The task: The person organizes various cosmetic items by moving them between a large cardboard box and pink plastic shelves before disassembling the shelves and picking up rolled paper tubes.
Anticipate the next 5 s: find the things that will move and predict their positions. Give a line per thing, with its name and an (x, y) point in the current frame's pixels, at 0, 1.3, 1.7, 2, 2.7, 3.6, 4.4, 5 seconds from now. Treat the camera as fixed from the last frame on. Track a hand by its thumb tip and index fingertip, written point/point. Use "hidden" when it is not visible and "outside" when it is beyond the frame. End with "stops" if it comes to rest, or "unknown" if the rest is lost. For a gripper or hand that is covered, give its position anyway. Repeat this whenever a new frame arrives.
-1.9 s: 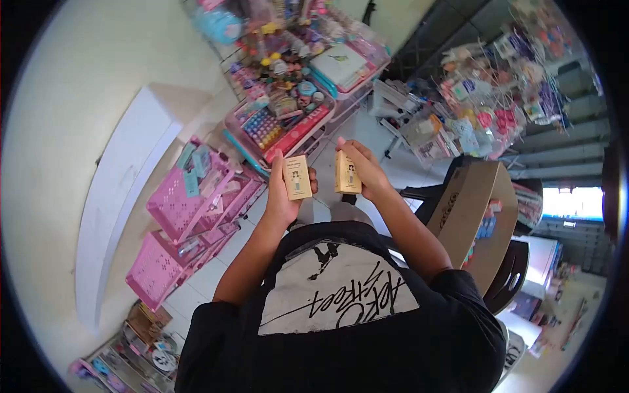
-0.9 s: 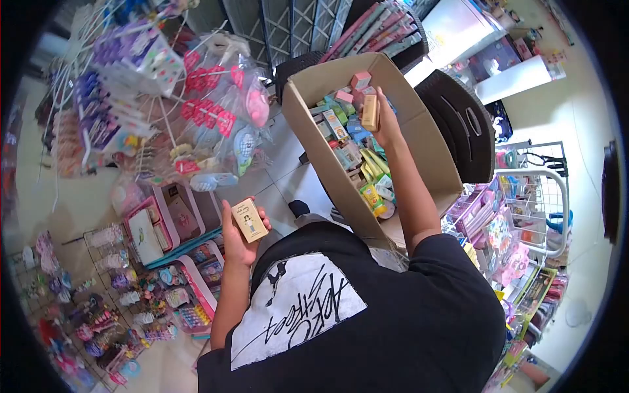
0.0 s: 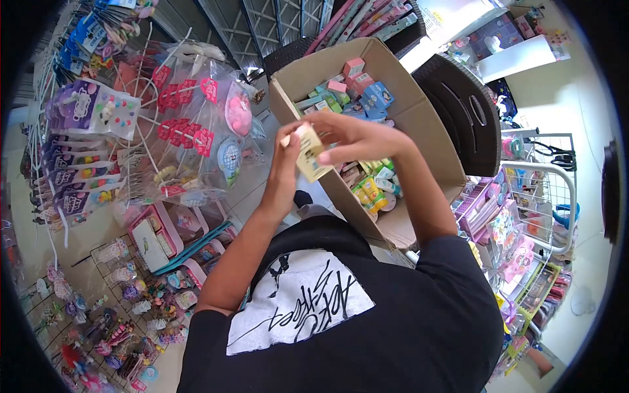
mint green cosmetic box: (217, 372) (217, 372) (217, 372) (217, 372) (217, 372) outside (240, 357) (212, 285)
light blue cosmetic box: (222, 372) (222, 372) (222, 372) (222, 372) (222, 372) (226, 382) (248, 342) (238, 260)
left hand: (293, 135)/(306, 128) (281, 296)/(271, 288) (307, 348)/(312, 342) (286, 373)/(283, 367) (224, 373)/(218, 376) outside (229, 364)/(225, 348) (212, 289)/(194, 264)
right hand: (321, 158)/(304, 129) (224, 301)/(217, 284) (302, 298)/(298, 289) (282, 318)/(280, 310) (297, 322)/(295, 312) (227, 379)/(220, 384) (229, 336)/(234, 337) (232, 236)/(220, 244)

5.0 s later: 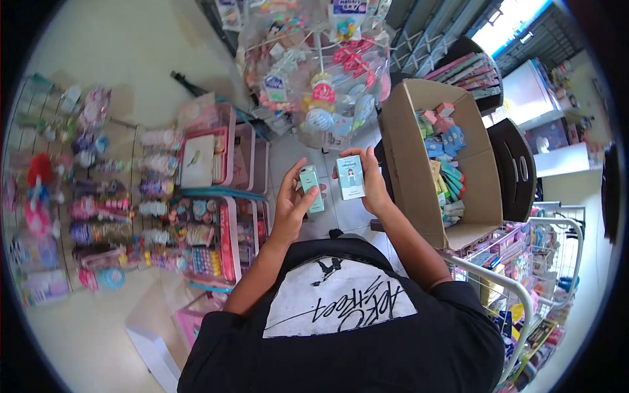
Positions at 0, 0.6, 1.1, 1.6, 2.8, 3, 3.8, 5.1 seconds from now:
mint green cosmetic box: (312, 189) (380, 115) (418, 113) (446, 113) hidden hidden hidden hidden
light blue cosmetic box: (351, 177) (431, 106) hidden hidden hidden hidden hidden hidden
teal blue cosmetic box: (203, 336) (203, 336) (203, 336) (203, 336) (203, 336) (203, 336) (203, 336) outside
left hand: (316, 189)/(304, 161) (372, 96)/(385, 102) (409, 88)/(418, 102) (441, 110)/(433, 106) (306, 264)/(295, 261) (305, 310)/(302, 310) (249, 357)/(243, 352) outside
right hand: (371, 146)/(342, 156) (457, 88)/(430, 85) (413, 162)/(420, 151) (454, 117)/(442, 104) (378, 106)/(370, 115) (287, 227)/(298, 222) (287, 300)/(288, 291) (214, 333)/(206, 332)

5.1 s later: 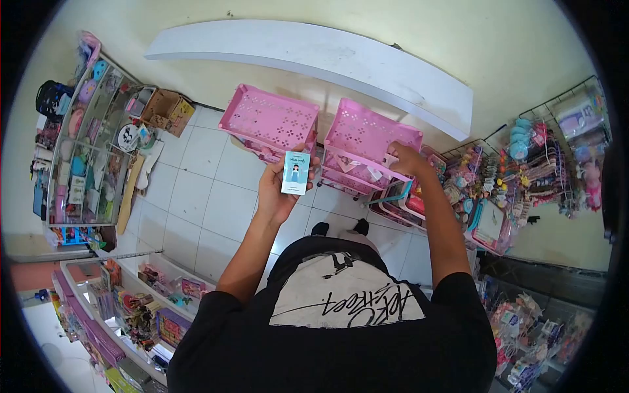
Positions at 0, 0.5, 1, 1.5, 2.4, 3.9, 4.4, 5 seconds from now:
teal blue cosmetic box: (296, 173) (311, 167) (326, 170) (439, 220) (476, 355) (424, 382) hidden hidden
pale pink cosmetic box: (392, 159) (392, 157) (407, 159) (480, 277) (480, 380) outside hidden hidden
left hand: (283, 160)/(303, 146) (300, 155)/(321, 142) (316, 157)/(337, 146) (445, 199)/(456, 212) (488, 352)/(478, 357) (431, 385)/(435, 385) (432, 384)/(436, 386) (368, 266)/(367, 253)
right hand: (392, 168)/(390, 153) (393, 163)/(388, 146) (407, 157)/(405, 145) (500, 277)/(483, 259) (475, 390)/(485, 372) (424, 384)/(421, 387) (427, 375)/(425, 376) (437, 331)/(439, 328)

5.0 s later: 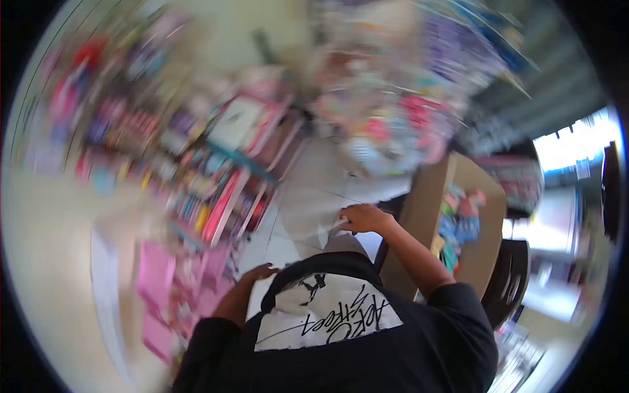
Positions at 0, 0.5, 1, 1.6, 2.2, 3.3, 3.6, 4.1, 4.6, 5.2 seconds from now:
clear bottle with blue cap: hidden hidden hidden hidden hidden hidden (197, 343) (196, 346) (192, 375) (251, 369)
clear bottle with blue cap: hidden hidden hidden hidden hidden hidden hidden (170, 349) (186, 383) (215, 362)
left hand: (278, 272)/(273, 264) (275, 331)/(281, 327) (257, 340)/(262, 333) (249, 356)/(261, 351) (248, 378)/(255, 375) (191, 355)/(196, 352) (178, 338)/(185, 338) (171, 351)/(172, 350) (175, 378)/(181, 374) (203, 354)/(220, 351)
right hand: (341, 228)/(344, 217) (288, 252)/(293, 248) (242, 271)/(249, 269) (224, 303)/(228, 296) (188, 325)/(185, 321) (189, 331)/(183, 326) (202, 345)/(193, 340) (201, 348)/(192, 343) (185, 371)/(187, 369) (248, 367)/(248, 358)

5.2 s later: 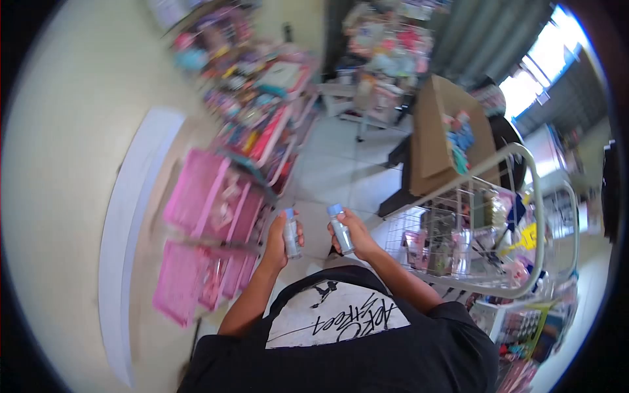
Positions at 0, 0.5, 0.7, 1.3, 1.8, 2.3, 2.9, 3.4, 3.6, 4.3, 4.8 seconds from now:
clear bottle with blue cap: (340, 229) (395, 166) (396, 137) (455, 143) hidden hidden hidden hidden hidden hidden hidden
clear bottle with blue cap: (291, 233) (357, 161) (361, 135) (381, 91) (422, 84) (446, 98) hidden hidden hidden hidden hidden
left hand: (280, 212)/(297, 214) (354, 141)/(363, 150) (360, 117)/(368, 126) (382, 79)/(386, 91) (423, 75)/(425, 85) (450, 95)/(448, 89) (438, 109)/(442, 101) (323, 204)/(313, 210) (318, 233)/(318, 241) (326, 283)/(336, 277) (292, 318)/(307, 316)
right hand: (340, 215)/(333, 215) (398, 153)/(391, 155) (400, 125)/(393, 129) (461, 138)/(456, 139) (433, 104)/(434, 107) (447, 98)/(448, 99) (440, 106)/(442, 109) (386, 82)/(383, 76) (343, 143)/(334, 141) (285, 219)/(286, 217) (235, 290)/(230, 289)

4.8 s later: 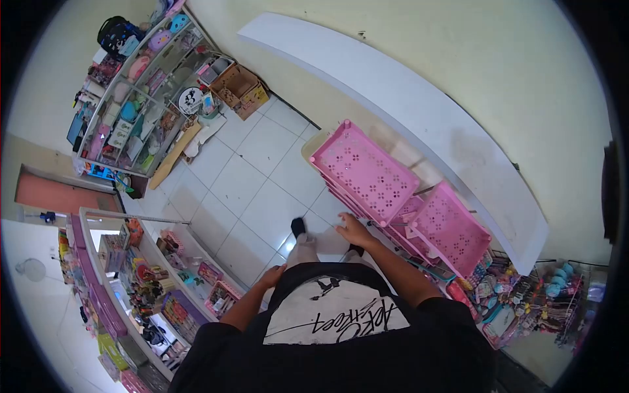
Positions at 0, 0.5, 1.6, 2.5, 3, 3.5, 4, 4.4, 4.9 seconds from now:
pink cosmetic bottle: hidden hidden (271, 194) (317, 214) (389, 353) (422, 392) outside outside outside
pink cosmetic bottle: hidden hidden hidden (347, 255) (384, 368) outside outside outside hidden
left hand: (286, 263)/(283, 272) (254, 209)/(252, 207) (269, 201)/(270, 195) (332, 210)/(333, 220) (408, 351)/(399, 358) (435, 392)/outside outside outside outside
right hand: (336, 228)/(339, 218) (341, 193)/(344, 185) (352, 200)/(360, 193) (367, 248)/(360, 237) (400, 371)/(399, 358) outside outside outside outside

